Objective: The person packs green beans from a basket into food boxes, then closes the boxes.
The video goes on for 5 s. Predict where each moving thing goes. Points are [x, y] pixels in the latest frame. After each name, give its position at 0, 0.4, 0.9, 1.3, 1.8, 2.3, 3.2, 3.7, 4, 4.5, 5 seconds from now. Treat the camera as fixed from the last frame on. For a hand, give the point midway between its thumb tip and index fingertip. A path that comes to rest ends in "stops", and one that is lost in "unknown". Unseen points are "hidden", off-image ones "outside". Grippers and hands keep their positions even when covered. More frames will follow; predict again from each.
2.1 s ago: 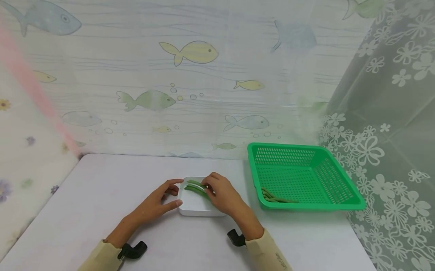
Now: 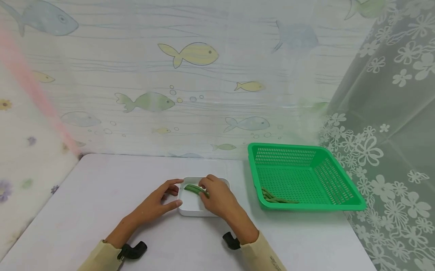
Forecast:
right hand: [198, 190] [204, 190] [215, 185] [230, 178] [248, 174] [265, 176] [267, 190] [267, 194] [268, 193] [268, 191] [270, 188]

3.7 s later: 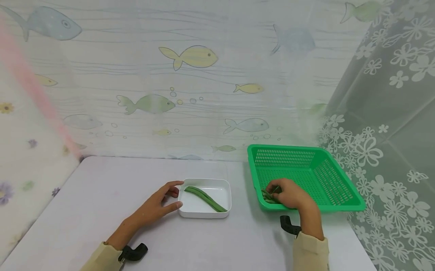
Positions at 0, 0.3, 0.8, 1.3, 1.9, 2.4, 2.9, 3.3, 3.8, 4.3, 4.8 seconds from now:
green bean: [271, 196] [272, 196] [272, 194] [274, 190] [275, 186] [274, 183] [269, 177] [261, 173] [248, 172] [236, 175] [224, 178]
right hand: [267, 195] [268, 194] [268, 192] [270, 189] [270, 185] [270, 183] [265, 177] [258, 175] [247, 174] [236, 176] [225, 179]

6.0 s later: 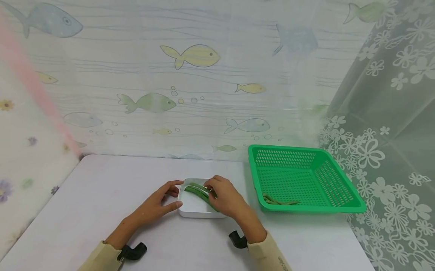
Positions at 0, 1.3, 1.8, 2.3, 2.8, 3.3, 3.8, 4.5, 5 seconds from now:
right hand: [205, 191] [199, 191] [200, 194] [202, 193] [203, 194] [214, 190] [232, 180] [257, 178] [267, 186]

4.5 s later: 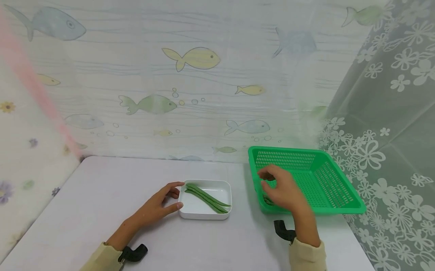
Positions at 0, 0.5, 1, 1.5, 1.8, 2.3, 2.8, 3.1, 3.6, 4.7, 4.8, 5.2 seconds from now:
green bean: [274, 201] [274, 201] [274, 201] [272, 200] [272, 200] [272, 199] [273, 198] [274, 198] [275, 196] [275, 187] [274, 186] [266, 182]
right hand: [257, 178] [267, 186] [266, 197] [266, 200] [267, 199] [268, 199] [269, 199] [270, 198] [272, 196] [269, 188] [268, 187] [260, 183]

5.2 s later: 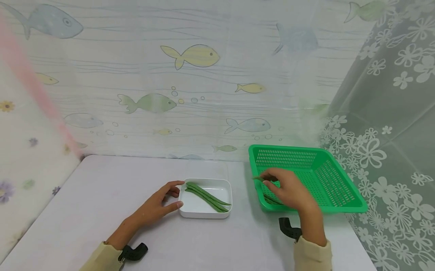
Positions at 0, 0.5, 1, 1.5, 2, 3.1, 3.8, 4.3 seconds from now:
green bean: [265, 181] [252, 177] [240, 177] [228, 175] [219, 177] [205, 191] stops
right hand: [259, 182] [250, 179] [239, 180] [228, 179] [220, 181] [203, 191] [200, 193] [201, 194]

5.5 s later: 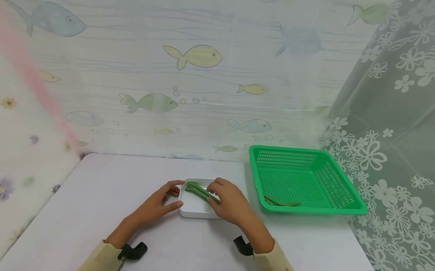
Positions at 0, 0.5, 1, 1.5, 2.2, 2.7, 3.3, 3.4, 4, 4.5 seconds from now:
right hand: [206, 196] [225, 187] [250, 177] [267, 180] [266, 190] [267, 198] stops

